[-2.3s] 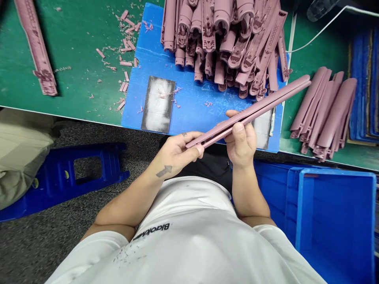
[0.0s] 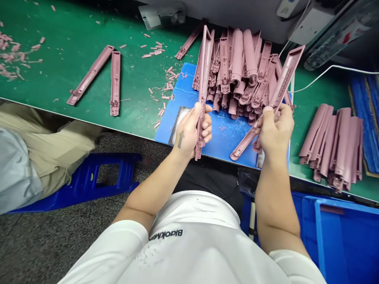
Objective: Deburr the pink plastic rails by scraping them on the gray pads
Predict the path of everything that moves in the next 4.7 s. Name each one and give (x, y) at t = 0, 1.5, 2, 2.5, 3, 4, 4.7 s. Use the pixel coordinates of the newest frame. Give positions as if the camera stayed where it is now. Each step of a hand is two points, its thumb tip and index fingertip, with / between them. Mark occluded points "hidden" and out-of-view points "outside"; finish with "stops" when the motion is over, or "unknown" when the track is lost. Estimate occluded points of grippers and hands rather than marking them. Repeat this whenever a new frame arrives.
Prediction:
pink plastic rail: (203, 91) (274, 114) (321, 126) (316, 135) hidden hidden hidden
pink plastic rail: (281, 93) (283, 116) (329, 125) (321, 131) (306, 97) (329, 79) hidden
pink plastic rail: (248, 140) hidden (252, 134) (260, 126) (210, 90) (300, 101) hidden
left hand: (200, 90)/(211, 109) (242, 172)/(239, 155) (254, 171)/(249, 156) (240, 142)/(240, 140) (213, 106)/(214, 118) (236, 83)/(235, 74) (189, 44)/(182, 50)
right hand: (266, 104)/(263, 108) (273, 133)/(258, 123) (309, 134)/(296, 130) (316, 118)/(323, 114) (298, 106)/(303, 118) (291, 101)/(298, 117) unknown

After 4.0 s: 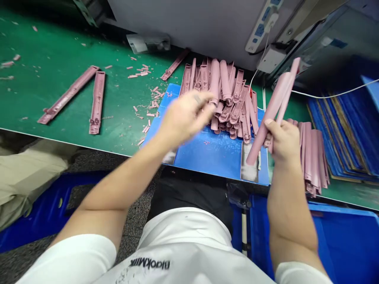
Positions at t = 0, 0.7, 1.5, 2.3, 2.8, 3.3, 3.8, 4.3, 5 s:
pink plastic rail: hidden (172, 51) (207, 121) (308, 145) hidden hidden hidden hidden hidden
pink plastic rail: hidden hidden (224, 120) (310, 146) hidden hidden hidden hidden hidden
pink plastic rail: hidden hidden (182, 100) (185, 86) (155, 83) (187, 113) (214, 121) (295, 129) hidden
pink plastic rail: hidden hidden hidden hidden (255, 125) (278, 120) (231, 116) (298, 127) hidden
pink plastic rail: hidden hidden hidden hidden (183, 90) (183, 90) (183, 90) (183, 90) (165, 79)
left hand: (213, 106)/(211, 97) (172, 69)/(165, 73) (194, 158)/(207, 145) (181, 93)/(183, 88) (145, 97)/(163, 107) (188, 121)/(199, 134) (213, 138)/(219, 144) (187, 93)/(192, 99) (159, 88)/(170, 96)

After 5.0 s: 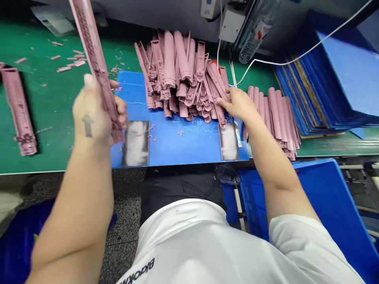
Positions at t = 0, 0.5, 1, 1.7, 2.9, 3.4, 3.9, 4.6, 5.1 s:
pink plastic rail: (97, 63) (138, 92) (164, 100) hidden hidden hidden hidden hidden hidden
pink plastic rail: (219, 83) (190, 113) (181, 104) hidden hidden hidden hidden hidden hidden
pink plastic rail: hidden hidden hidden hidden (160, 101) (184, 107) (167, 124) (161, 123) (172, 133)
pink plastic rail: hidden hidden hidden hidden (224, 101) (201, 103) (177, 117) (173, 120) (178, 131)
left hand: (94, 77)/(113, 85) (136, 101)/(160, 124) (167, 125)/(182, 136) (151, 82)/(153, 84) (156, 112)/(176, 128) (174, 132)/(198, 128) (180, 153)/(185, 145) (183, 163)/(175, 144) (182, 161)/(166, 141)
right hand: (220, 99)/(225, 96) (208, 135)/(202, 137) (182, 150)/(185, 149) unknown

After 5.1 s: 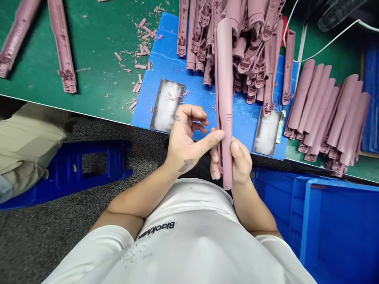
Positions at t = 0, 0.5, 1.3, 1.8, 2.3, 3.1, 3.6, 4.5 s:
pink plastic rail: (218, 103) (206, 105) (214, 108) (355, 124) hidden hidden hidden hidden
pink plastic rail: (226, 103) (215, 105) (222, 110) (359, 125) hidden hidden hidden hidden
pink plastic rail: (183, 24) (183, 24) (183, 24) (183, 24) (172, 14) (217, 67) (242, 73) hidden
pink plastic rail: hidden hidden hidden hidden hidden (285, 91) (259, 78) hidden
pink plastic rail: hidden hidden hidden hidden hidden (197, 20) (197, 20) (189, 34)
pink plastic rail: (288, 67) (288, 67) (288, 67) (288, 67) (288, 67) (288, 67) (288, 67) (292, 59)
left hand: (225, 140)/(206, 113) (220, 131)/(212, 116) (223, 136)/(211, 120) unknown
right hand: (232, 140)/(214, 145) (223, 145)/(205, 163) (219, 143)/(201, 164) (341, 135)/(343, 134) (306, 103)/(309, 102) (246, 129)/(229, 127) (233, 134)/(222, 125) (287, 82)/(292, 82)

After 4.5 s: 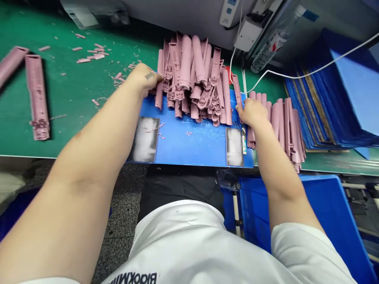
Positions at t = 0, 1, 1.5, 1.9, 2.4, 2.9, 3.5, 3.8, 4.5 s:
pink plastic rail: (159, 79) (183, 108) (185, 112) (242, 118) (296, 123) hidden hidden hidden hidden
pink plastic rail: (237, 93) (211, 109) (199, 112) (252, 118) (299, 123) hidden hidden hidden hidden
pink plastic rail: hidden (161, 69) (161, 69) (161, 69) (161, 62) (171, 74) (195, 98) (204, 101) (284, 123)
pink plastic rail: hidden (227, 96) (227, 96) (227, 96) (227, 96) (230, 89) (212, 108) (210, 105) (287, 122)
left hand: (164, 66)/(158, 71) (180, 119)/(194, 132) (177, 120)/(193, 122) (197, 112)/(199, 97) (161, 78)/(161, 70) unknown
right hand: (240, 108)/(244, 107) (198, 149)/(196, 129) (194, 146)/(188, 129) unknown

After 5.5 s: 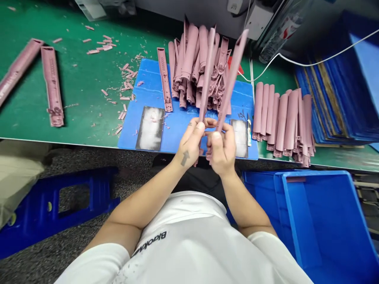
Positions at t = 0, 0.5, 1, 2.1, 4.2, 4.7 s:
pink plastic rail: (205, 88) (212, 92) (291, 114) hidden hidden hidden
pink plastic rail: (230, 91) (231, 95) (295, 114) hidden hidden hidden
pink plastic rail: (165, 79) (165, 79) (165, 79) (179, 100) hidden hidden
pink plastic rail: hidden hidden hidden hidden (170, 55) (153, 51)
left hand: (205, 118)/(207, 128) (202, 128)/(210, 117) unknown
right hand: (216, 133)/(213, 124) (213, 135)/(207, 121) (278, 126)/(283, 117) (225, 115)/(222, 112) (199, 69)/(208, 68) unknown

